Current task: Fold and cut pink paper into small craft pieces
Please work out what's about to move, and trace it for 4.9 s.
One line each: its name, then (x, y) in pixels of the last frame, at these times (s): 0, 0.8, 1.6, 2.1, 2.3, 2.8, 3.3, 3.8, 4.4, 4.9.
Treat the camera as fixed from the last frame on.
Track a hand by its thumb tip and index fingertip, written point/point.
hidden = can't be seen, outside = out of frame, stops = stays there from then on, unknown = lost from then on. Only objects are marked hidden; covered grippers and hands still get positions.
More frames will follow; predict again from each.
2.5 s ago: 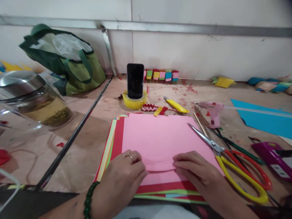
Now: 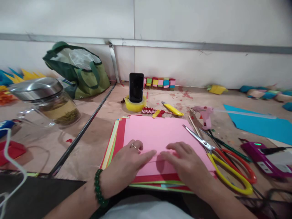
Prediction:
narrow pink paper strip: (155, 159) (158, 159) (155, 153) (156, 155) (160, 146) (154, 131) (155, 135) (155, 134) (156, 131) (149, 127)
left hand: (143, 157)/(151, 154) (147, 163)/(145, 166) (142, 154)/(144, 155) (147, 156)/(148, 149) (163, 149)/(158, 152) (161, 129)/(160, 136) (163, 132)/(162, 141) (162, 134)/(160, 142) (159, 133)/(156, 141) (154, 124)/(153, 128)
right hand: (169, 156)/(164, 155) (175, 162)/(164, 157) (167, 149)/(168, 148) (169, 154)/(172, 157) (165, 142)/(170, 145) (158, 121)/(160, 127) (159, 120)/(162, 127) (156, 122)/(162, 130) (156, 123)/(159, 129) (153, 136)/(144, 135)

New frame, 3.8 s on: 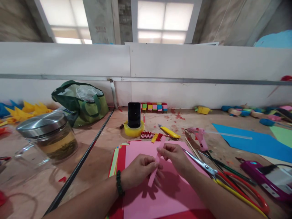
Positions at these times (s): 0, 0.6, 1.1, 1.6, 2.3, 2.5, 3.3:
narrow pink paper strip: (156, 163) (157, 160) (150, 155) (155, 154) (157, 157) (158, 154) (157, 159)
left hand: (163, 163)/(162, 171) (161, 162)/(158, 171) (154, 152)/(154, 156) (153, 161)/(154, 169) (150, 166)/(158, 168) (156, 163)/(161, 166) (160, 164)/(161, 169)
right hand: (156, 150)/(163, 158) (156, 150)/(160, 157) (155, 165)/(147, 165) (153, 155)/(156, 160) (154, 157)/(158, 155) (154, 158)/(158, 156) (158, 154)/(161, 157)

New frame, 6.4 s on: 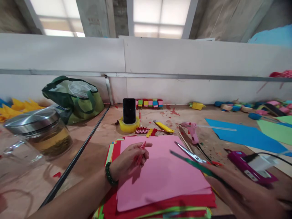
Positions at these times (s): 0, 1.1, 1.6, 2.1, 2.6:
narrow pink paper strip: (141, 152) (144, 154) (145, 156) (144, 157) (148, 151)
green utility knife: (195, 164) (167, 159) (166, 158) (190, 160) (219, 162)
left hand: (147, 152)/(151, 145) (148, 157)/(153, 147) (151, 149)/(153, 157) stops
right hand: (209, 184)/(202, 169) (174, 164)/(171, 160) (171, 163)/(168, 160) unknown

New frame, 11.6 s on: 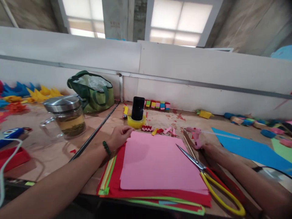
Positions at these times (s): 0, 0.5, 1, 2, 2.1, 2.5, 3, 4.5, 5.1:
pink paper sheet: (160, 160) (160, 160) (160, 160) (160, 160) (156, 163) (152, 177) (145, 180) (161, 169) (153, 165)
left hand: (133, 129)/(134, 133) (132, 138)/(129, 135) (118, 139)/(116, 144) (122, 183)/(123, 189) (121, 181)/(122, 188) (131, 204)/(137, 185) outside/(106, 180) (129, 176)/(119, 190) (121, 180)/(121, 181)

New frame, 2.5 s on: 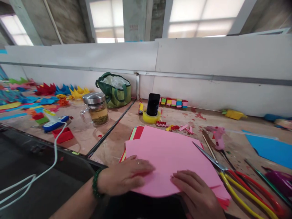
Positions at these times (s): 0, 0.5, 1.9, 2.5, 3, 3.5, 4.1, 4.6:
pink paper sheet: (164, 165) (157, 168) (174, 161) (166, 158) stops
left hand: (145, 180)/(150, 168) (114, 188)/(125, 156) (143, 160)/(134, 170) (136, 165)/(136, 165) (137, 166)/(136, 164) (139, 162)/(137, 162) stops
right hand: (184, 185)/(172, 180) (184, 187)/(174, 180) (197, 176)/(197, 185) (181, 162)/(187, 152) (180, 154)/(186, 146) (178, 152)/(185, 142) (178, 154)/(181, 148) (180, 154)/(179, 146)

